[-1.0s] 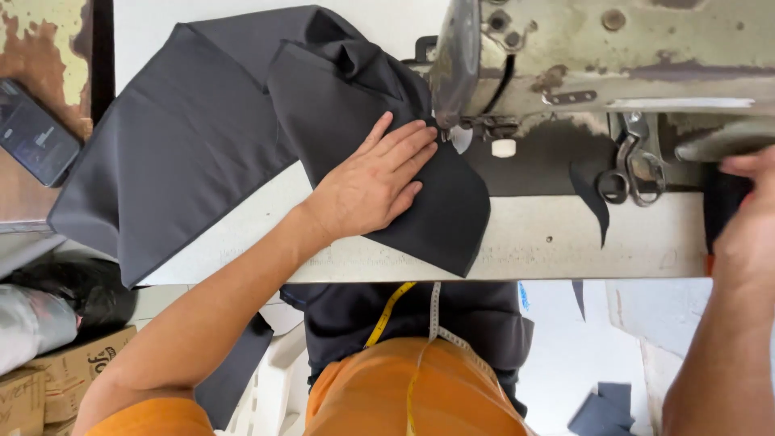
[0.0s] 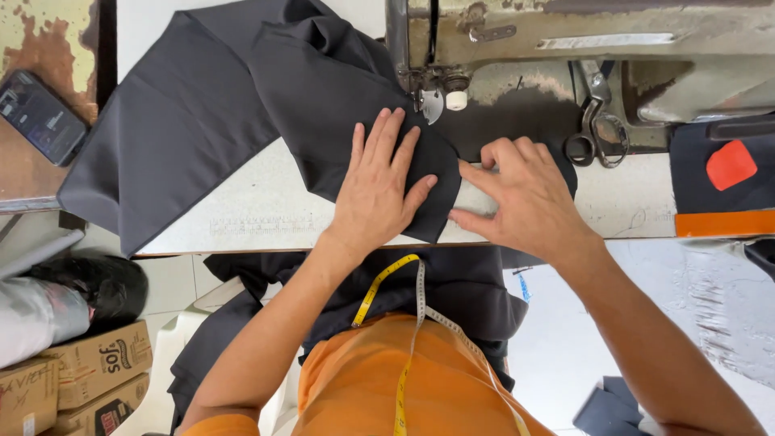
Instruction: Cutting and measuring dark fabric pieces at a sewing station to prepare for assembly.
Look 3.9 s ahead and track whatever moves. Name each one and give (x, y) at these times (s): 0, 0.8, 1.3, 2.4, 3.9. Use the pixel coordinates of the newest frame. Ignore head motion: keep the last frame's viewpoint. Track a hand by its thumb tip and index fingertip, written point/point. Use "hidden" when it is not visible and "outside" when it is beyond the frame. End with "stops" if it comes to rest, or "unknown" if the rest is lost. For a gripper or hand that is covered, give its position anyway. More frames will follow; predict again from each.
large dark gray fabric piece: (266, 121) (271, 108) (260, 100) (235, 74) (213, 81)
left hand: (435, 175)/(416, 129) (420, 173)/(422, 139) (447, 191)/(423, 135) (389, 146)/(407, 87) (412, 111)/(385, 51)
right hand: (452, 208)/(464, 170) (470, 198)/(456, 159) (457, 200)/(446, 167) (395, 185)/(406, 136) (641, 143)/(678, 109)

